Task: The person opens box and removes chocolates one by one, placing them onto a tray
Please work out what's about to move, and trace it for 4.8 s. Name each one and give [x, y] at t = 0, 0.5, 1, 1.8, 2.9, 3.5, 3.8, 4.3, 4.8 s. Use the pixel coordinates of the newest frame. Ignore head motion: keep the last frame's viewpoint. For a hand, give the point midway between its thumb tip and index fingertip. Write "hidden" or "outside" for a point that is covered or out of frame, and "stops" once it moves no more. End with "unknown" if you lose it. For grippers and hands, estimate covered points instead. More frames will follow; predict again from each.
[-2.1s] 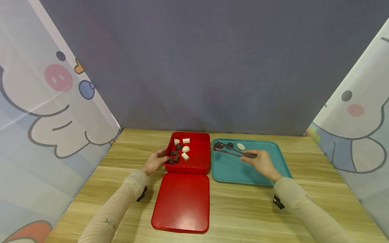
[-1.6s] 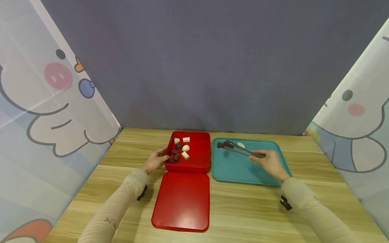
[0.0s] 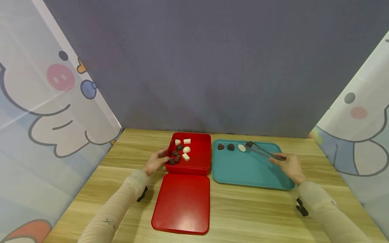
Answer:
metal tongs: [266, 152] [268, 153] [269, 154] [269, 155] [270, 152] [263, 149] [252, 147] [237, 144] [225, 148]
right hand: [275, 159] [277, 160] [277, 161] [277, 162] [278, 159] [270, 156] [261, 154] [244, 151] [232, 155]

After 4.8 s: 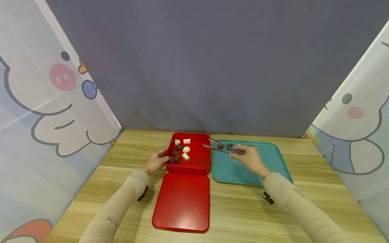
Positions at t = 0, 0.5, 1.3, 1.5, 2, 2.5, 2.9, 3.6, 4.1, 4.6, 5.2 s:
metal tongs: [225, 148] [218, 150] [204, 154] [203, 156] [200, 155] [199, 156] [198, 156] [197, 157] [197, 156] [198, 154] [202, 154]
right hand: [232, 154] [223, 157] [211, 161] [209, 162] [206, 162] [204, 161] [203, 161] [202, 161] [203, 161] [204, 160] [208, 160]

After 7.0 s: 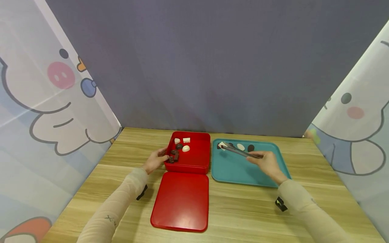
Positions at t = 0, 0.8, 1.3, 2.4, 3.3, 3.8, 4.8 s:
metal tongs: [241, 151] [261, 151] [268, 151] [277, 154] [277, 155] [276, 155] [265, 148]
white rectangular chocolate: [222, 146] [241, 145] [249, 144] [259, 147] stops
right hand: [249, 158] [269, 157] [277, 157] [285, 160] [285, 163] [285, 162] [274, 154]

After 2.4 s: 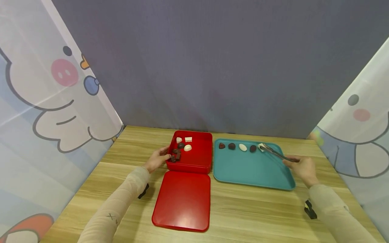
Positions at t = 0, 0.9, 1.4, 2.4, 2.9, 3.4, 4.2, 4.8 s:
metal tongs: [280, 155] [279, 156] [279, 156] [268, 148] [252, 145] [237, 145] [216, 148] [205, 148]
right hand: [288, 161] [288, 164] [288, 163] [277, 155] [260, 152] [244, 152] [222, 154] [210, 154]

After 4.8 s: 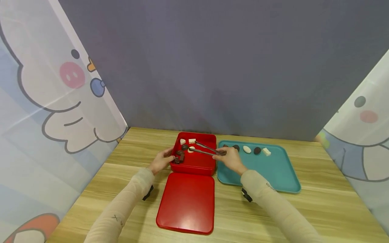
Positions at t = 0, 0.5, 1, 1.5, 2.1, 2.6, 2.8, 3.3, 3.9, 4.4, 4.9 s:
metal tongs: [208, 149] [204, 149] [204, 149] [203, 150] [202, 150] [202, 151] [202, 150] [201, 149] [208, 147] [219, 148] [227, 149]
white rounded chocolate: [191, 149] [191, 149] [191, 149] [191, 149] [190, 150] [191, 150] [190, 150] [188, 149] [192, 146] [202, 144] [209, 144]
right hand: [214, 156] [209, 155] [207, 155] [207, 155] [207, 154] [206, 155] [206, 155] [207, 155] [214, 154] [226, 154] [234, 155]

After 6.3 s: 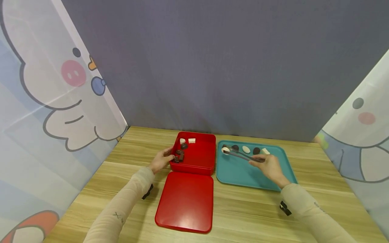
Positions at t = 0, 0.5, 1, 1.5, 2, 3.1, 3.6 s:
metal tongs: [244, 156] [243, 158] [241, 160] [241, 159] [241, 158] [232, 145] [216, 143]
right hand: [253, 162] [252, 165] [249, 166] [249, 166] [249, 164] [239, 152] [221, 149]

